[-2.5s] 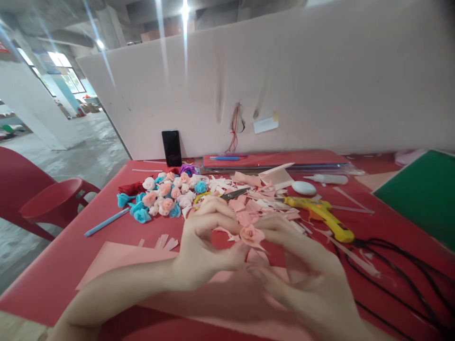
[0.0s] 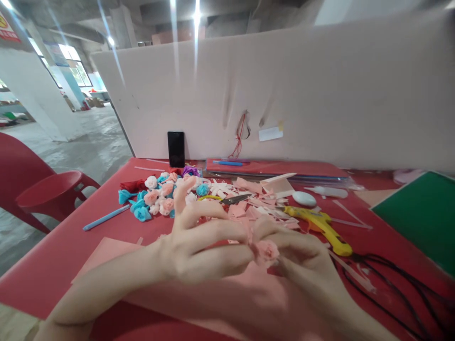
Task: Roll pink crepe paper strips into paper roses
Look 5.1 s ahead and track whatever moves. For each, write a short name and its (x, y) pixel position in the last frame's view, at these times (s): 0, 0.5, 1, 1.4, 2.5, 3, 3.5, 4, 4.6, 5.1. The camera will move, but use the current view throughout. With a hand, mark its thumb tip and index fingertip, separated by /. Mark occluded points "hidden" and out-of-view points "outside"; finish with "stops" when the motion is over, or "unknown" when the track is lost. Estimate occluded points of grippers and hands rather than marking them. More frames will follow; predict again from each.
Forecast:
pink crepe paper rose: (267, 253) (272, 263) (269, 264) (266, 271) (260, 271) (271, 241) (269, 243) (273, 241) (263, 252) (257, 249)
left hand: (239, 233)/(235, 245) (262, 245)/(254, 273) (259, 244)/(247, 268) (258, 254)/(248, 274) (257, 252)/(245, 272) (258, 240)/(251, 247) (263, 247)/(255, 245) (267, 245)/(255, 246) (258, 263)/(259, 247) (264, 257)/(253, 256)
right hand: (257, 252)/(257, 265) (261, 257)/(257, 265) (267, 257)/(261, 264) (270, 269)/(260, 268) (261, 262)/(263, 274) (267, 240)/(267, 247) (263, 240)/(264, 252) (270, 238)/(270, 252) (264, 250)/(265, 265) (272, 243)/(271, 262)

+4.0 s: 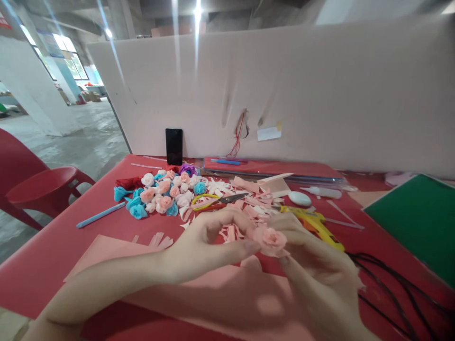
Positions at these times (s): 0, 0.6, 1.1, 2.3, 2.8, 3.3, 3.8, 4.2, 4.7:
pink crepe paper rose: (271, 241) (260, 251) (254, 248) (243, 240) (242, 237) (244, 246) (247, 253) (252, 256) (255, 258)
left hand: (264, 245)/(253, 245) (255, 262)/(257, 247) (261, 256)/(251, 255) (258, 241)/(243, 248) (261, 239)/(243, 246) (265, 246)/(244, 253) (262, 257)/(252, 260) (268, 261)/(259, 262) (266, 262)/(249, 266)
right hand: (268, 237)/(268, 251) (261, 249)/(263, 265) (270, 242)/(269, 262) (271, 250)/(265, 249) (262, 247)/(259, 247) (261, 244)/(258, 261) (267, 257)/(266, 274) (271, 261)/(259, 275) (273, 276)/(250, 284)

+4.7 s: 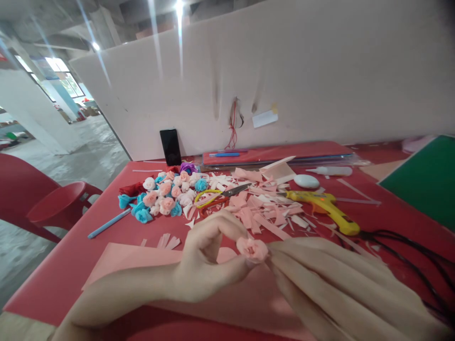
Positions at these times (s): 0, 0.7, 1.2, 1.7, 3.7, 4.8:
left hand: (263, 253)/(245, 259) (263, 255)/(245, 264) (267, 252)/(264, 240) (267, 253)/(253, 237) (263, 249)/(244, 253) (246, 233)/(248, 248)
right hand: (272, 266)/(249, 277) (275, 281)/(248, 270) (274, 245)/(255, 256) (265, 236)/(248, 243) (272, 246)/(249, 255) (257, 233)/(259, 259)

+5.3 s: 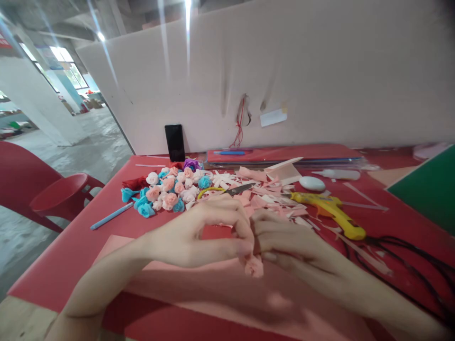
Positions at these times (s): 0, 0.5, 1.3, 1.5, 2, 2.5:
pink crepe paper rose: (254, 267) (257, 269) (259, 239) (266, 227) (265, 236) (263, 219)
left hand: (253, 244)/(244, 265) (259, 255)/(245, 263) (244, 211)/(241, 230) (250, 212)/(251, 237) (254, 221)/(249, 239) (259, 223)/(260, 235)
right hand: (256, 241)/(254, 272) (249, 253)/(250, 278) (253, 235)/(254, 257) (257, 224)/(254, 243) (256, 228)/(257, 255) (257, 221)/(245, 220)

